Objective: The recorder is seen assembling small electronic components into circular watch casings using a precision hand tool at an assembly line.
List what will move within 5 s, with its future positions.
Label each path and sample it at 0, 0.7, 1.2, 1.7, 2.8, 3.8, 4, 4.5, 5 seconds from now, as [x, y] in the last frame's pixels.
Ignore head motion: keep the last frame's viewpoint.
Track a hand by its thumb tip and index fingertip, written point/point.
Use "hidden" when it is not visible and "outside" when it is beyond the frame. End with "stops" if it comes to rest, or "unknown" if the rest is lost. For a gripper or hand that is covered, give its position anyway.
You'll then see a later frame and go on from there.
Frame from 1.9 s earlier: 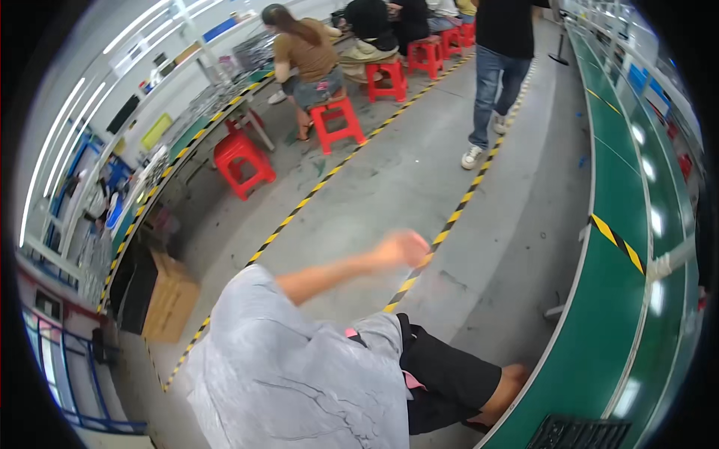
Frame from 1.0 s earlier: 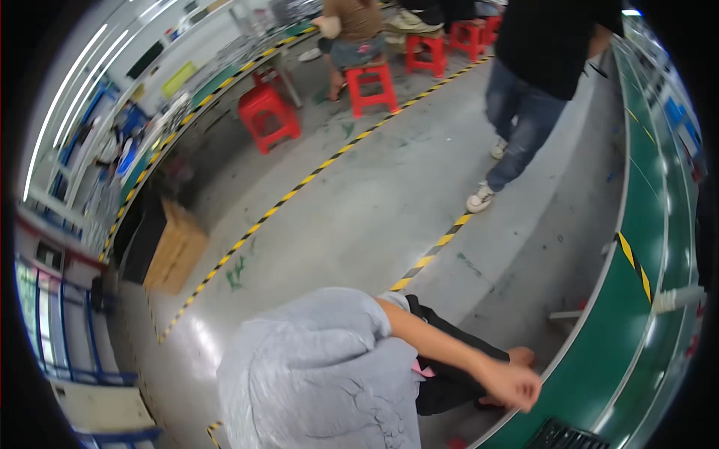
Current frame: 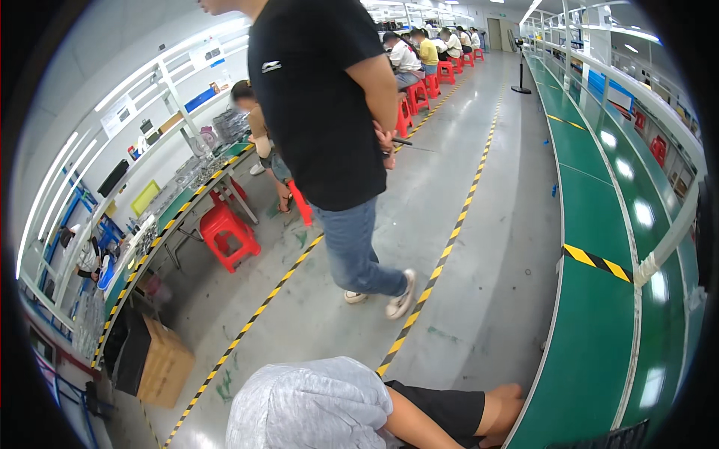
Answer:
left hand: [522, 429]/[518, 424] outside outside outside outside outside outside outside outside

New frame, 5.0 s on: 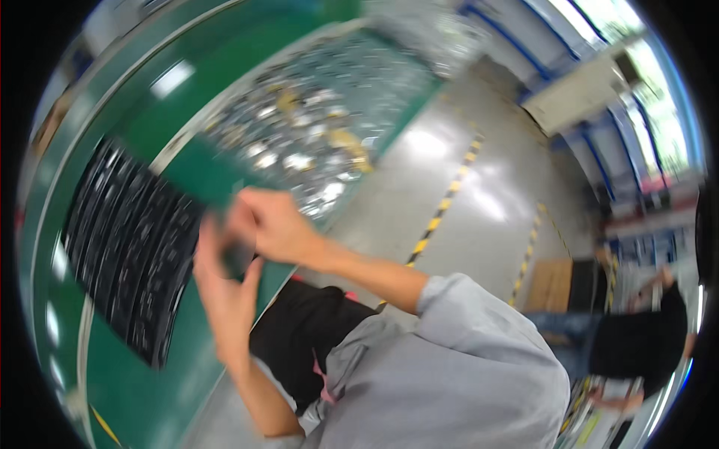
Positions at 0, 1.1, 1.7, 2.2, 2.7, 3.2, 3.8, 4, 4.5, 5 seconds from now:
thin metal tweezers: hidden [244, 200] [228, 254] [229, 253] [235, 251] [229, 224] [227, 239] [226, 244] [225, 255] [222, 245]
left hand: [262, 262]/[216, 215] [248, 301]/[194, 270] [245, 304]/[193, 272] [242, 304]/[193, 273] [243, 302]/[192, 271] [240, 293]/[196, 260] [232, 296]/[206, 258] [230, 299]/[208, 261] [244, 300]/[212, 259] [248, 300]/[192, 259]
right hand: [233, 218]/[244, 216] [232, 211]/[236, 215] [225, 261]/[229, 265] [225, 262]/[231, 264] [226, 264]/[237, 262] [232, 253]/[232, 252] [233, 258]/[232, 258] [230, 259]/[235, 255] [229, 262]/[227, 260] [227, 266]/[231, 263]

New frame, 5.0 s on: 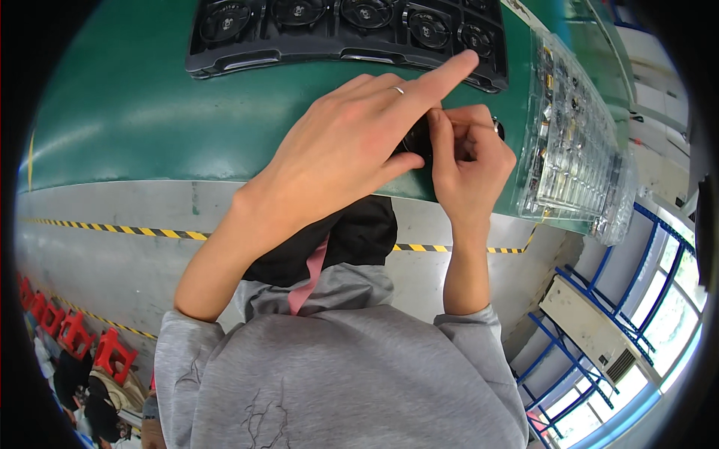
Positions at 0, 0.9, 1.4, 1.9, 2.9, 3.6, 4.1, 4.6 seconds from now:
round black watch case: [420, 137] [414, 132] [414, 131] [416, 132] [427, 140] [424, 139] [418, 134] [407, 128]
thin metal tweezers: [466, 104] [500, 101] [458, 130] [445, 122] hidden [468, 117] [459, 117] [451, 118]
left hand: [406, 161]/[469, 77] [410, 158]/[445, 92] [407, 155]/[445, 90] [411, 151]/[446, 91] [412, 168]/[441, 79] [419, 163]/[448, 84] [414, 154]/[455, 95] [403, 150]/[437, 93]
right hand: [433, 114]/[441, 119] [494, 120]/[510, 88] [467, 134]/[461, 123] [460, 124]/[461, 118] [468, 125]/[460, 113] [462, 119]/[460, 111] [483, 115]/[474, 99] [445, 125]/[445, 113]

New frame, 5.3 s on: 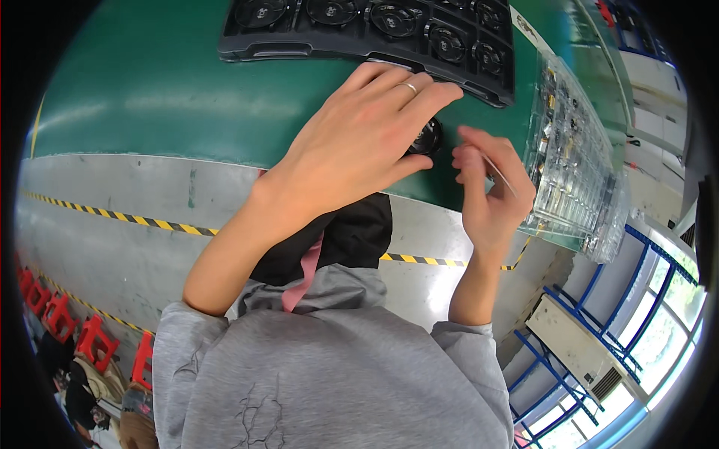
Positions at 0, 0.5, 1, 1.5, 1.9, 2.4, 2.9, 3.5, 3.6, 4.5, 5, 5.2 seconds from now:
round black watch case: [424, 137] [420, 133] [414, 138] [411, 136] [411, 138] [411, 141] outside hidden hidden outside stops
thin metal tweezers: [494, 169] [466, 161] [462, 160] [456, 164] [454, 166] [462, 175] [509, 151] [497, 178] [495, 177] [467, 143] [447, 122] [439, 149]
round black watch case: hidden hidden hidden hidden hidden hidden outside outside outside outside [463, 135] [467, 134]
round black watch case: hidden hidden hidden hidden hidden hidden outside outside outside outside outside [507, 22]
left hand: [420, 154]/[461, 98] [421, 135]/[436, 106] [412, 129]/[414, 115] [405, 125]/[410, 116] [409, 132]/[411, 117] [398, 118]/[396, 102] outside outside outside outside outside [468, 17]/[490, 10]
right hand: [455, 150]/[454, 138] [423, 139]/[430, 123] [420, 145]/[436, 121] [414, 145]/[437, 122] [413, 147]/[435, 124] [441, 162]/[453, 138] [485, 159]/[500, 138] [496, 184]/[516, 156] [496, 183]/[515, 158] outside [438, 143]/[450, 143] [453, 154]/[467, 148]

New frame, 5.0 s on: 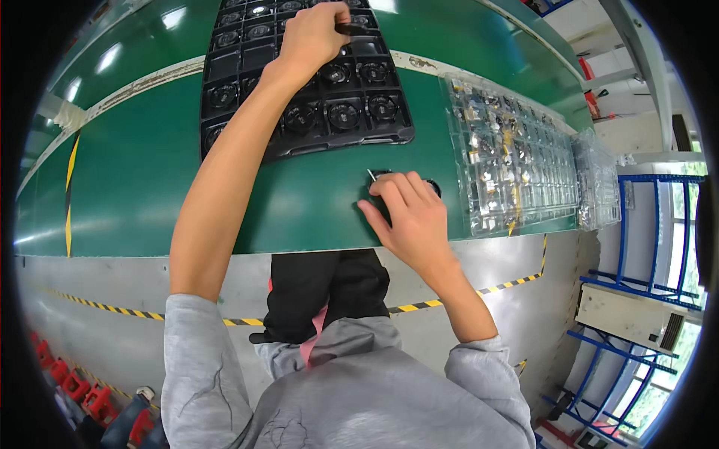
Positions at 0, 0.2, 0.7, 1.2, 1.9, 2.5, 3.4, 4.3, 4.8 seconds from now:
thin metal tweezers: [374, 180] [374, 202] [374, 202] [413, 209] [463, 219] [442, 181] [448, 177] [432, 173] [418, 175]
round black watch case: [349, 29] [356, 95] [317, 164] stops
round black watch case: hidden hidden [325, 195] [339, 187] [336, 198] [336, 198] [336, 198] hidden hidden
left hand: [348, 38]/[342, 25] [347, 99]/[354, 88] [305, 199]/[315, 186] [314, 192]/[322, 182] [395, 241]/[401, 220] [393, 216]/[411, 157] [415, 207]/[431, 155] [377, 221]/[392, 161] [372, 212]/[389, 149]
right hand: [375, 197]/[380, 195] [389, 201]/[393, 193] [362, 242]/[343, 226] [341, 254]/[320, 238] [470, 211]/[468, 202] [448, 175]/[437, 179] [449, 168]/[441, 170] [413, 171]/[411, 173] [399, 172]/[399, 174]

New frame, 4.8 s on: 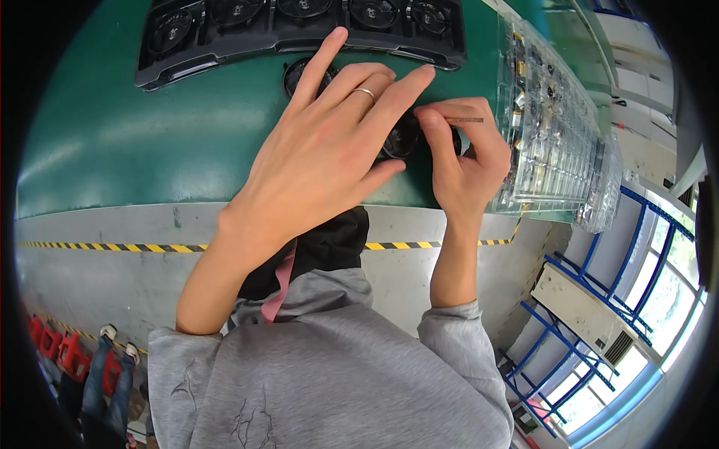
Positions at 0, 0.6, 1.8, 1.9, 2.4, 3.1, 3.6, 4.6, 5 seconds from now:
thin metal tweezers: [453, 119] [449, 110] hidden hidden hidden hidden [456, 115] [436, 131] [441, 134]
round black watch case: [401, 135] [398, 135] hidden hidden [398, 132] [389, 146] [392, 145] [398, 150] hidden
left hand: [378, 154]/[432, 74] [373, 150]/[432, 76] [367, 148]/[397, 81] [375, 144]/[404, 84] [364, 157]/[395, 97] [344, 198]/[381, 131] [393, 176]/[452, 110] [400, 176]/[458, 118] [404, 175]/[461, 119]
right hand: [429, 108]/[429, 110] [422, 106]/[424, 105] [427, 102]/[433, 110] [431, 101]/[438, 108] [419, 96]/[424, 96] [416, 91]/[420, 103] [408, 98]/[408, 94] [411, 99]/[423, 108] [416, 102]/[432, 112]

